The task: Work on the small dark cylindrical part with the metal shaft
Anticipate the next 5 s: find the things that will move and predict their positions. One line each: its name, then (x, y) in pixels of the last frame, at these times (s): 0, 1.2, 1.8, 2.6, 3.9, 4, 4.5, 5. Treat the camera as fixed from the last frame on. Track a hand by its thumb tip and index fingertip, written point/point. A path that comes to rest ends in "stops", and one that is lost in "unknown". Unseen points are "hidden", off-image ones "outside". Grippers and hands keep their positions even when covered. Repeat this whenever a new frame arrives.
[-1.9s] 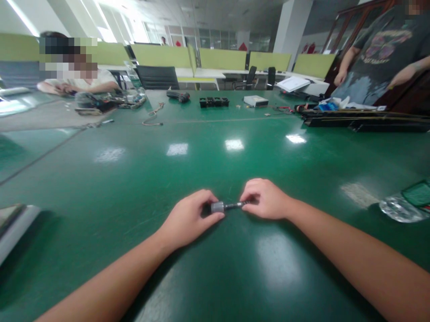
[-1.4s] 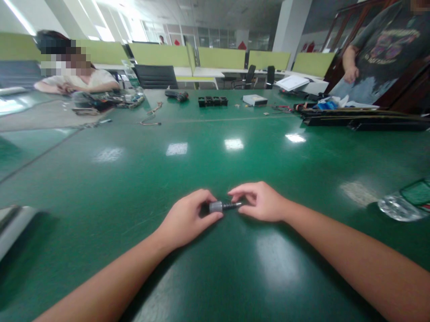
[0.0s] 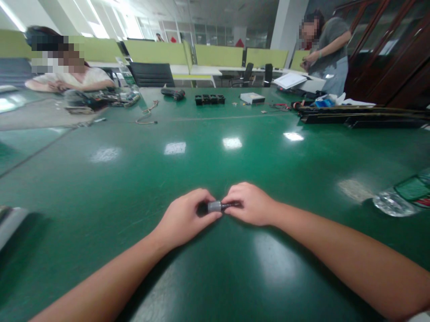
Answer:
right hand: (226, 211)/(221, 207) (227, 211)/(223, 209) (228, 211)/(223, 208) (226, 211)/(223, 208) (229, 210)/(229, 207) (230, 210)/(229, 207) (233, 208)/(232, 206) (242, 204)/(241, 202)

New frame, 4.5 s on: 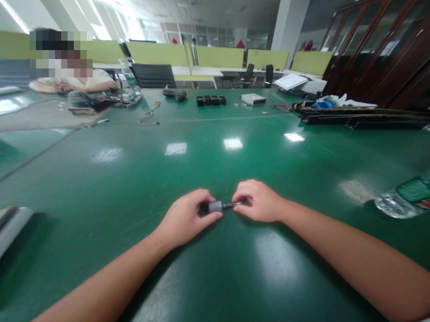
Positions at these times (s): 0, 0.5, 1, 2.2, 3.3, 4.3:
right hand: (236, 209)/(234, 206) (244, 205)/(243, 202) (245, 205)/(244, 203) (233, 214)/(224, 202) (230, 210)/(224, 207) (231, 212)/(227, 209)

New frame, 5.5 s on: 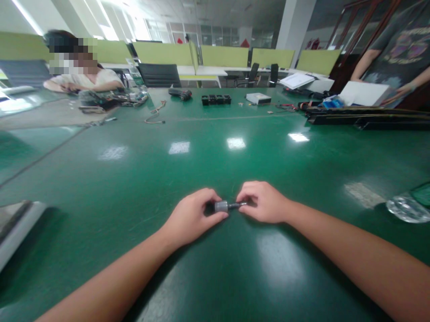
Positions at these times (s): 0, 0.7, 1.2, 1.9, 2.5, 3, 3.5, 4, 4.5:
right hand: (242, 209)/(239, 206) (248, 206)/(245, 205) (251, 205)/(249, 204) (241, 211)/(230, 196) (240, 212)/(231, 204) (239, 211)/(230, 204) (237, 211)/(229, 206) (235, 211)/(231, 208) (236, 213)/(234, 208)

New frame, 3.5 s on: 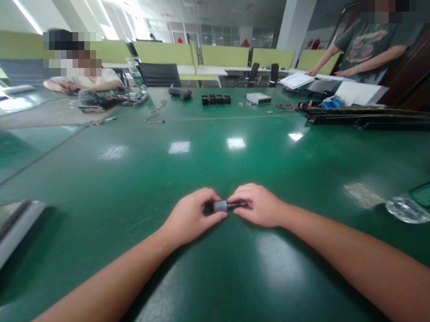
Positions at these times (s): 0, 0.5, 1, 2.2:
right hand: (235, 212)/(228, 206) (234, 211)/(230, 208) (235, 213)/(233, 208) (238, 211)/(238, 208)

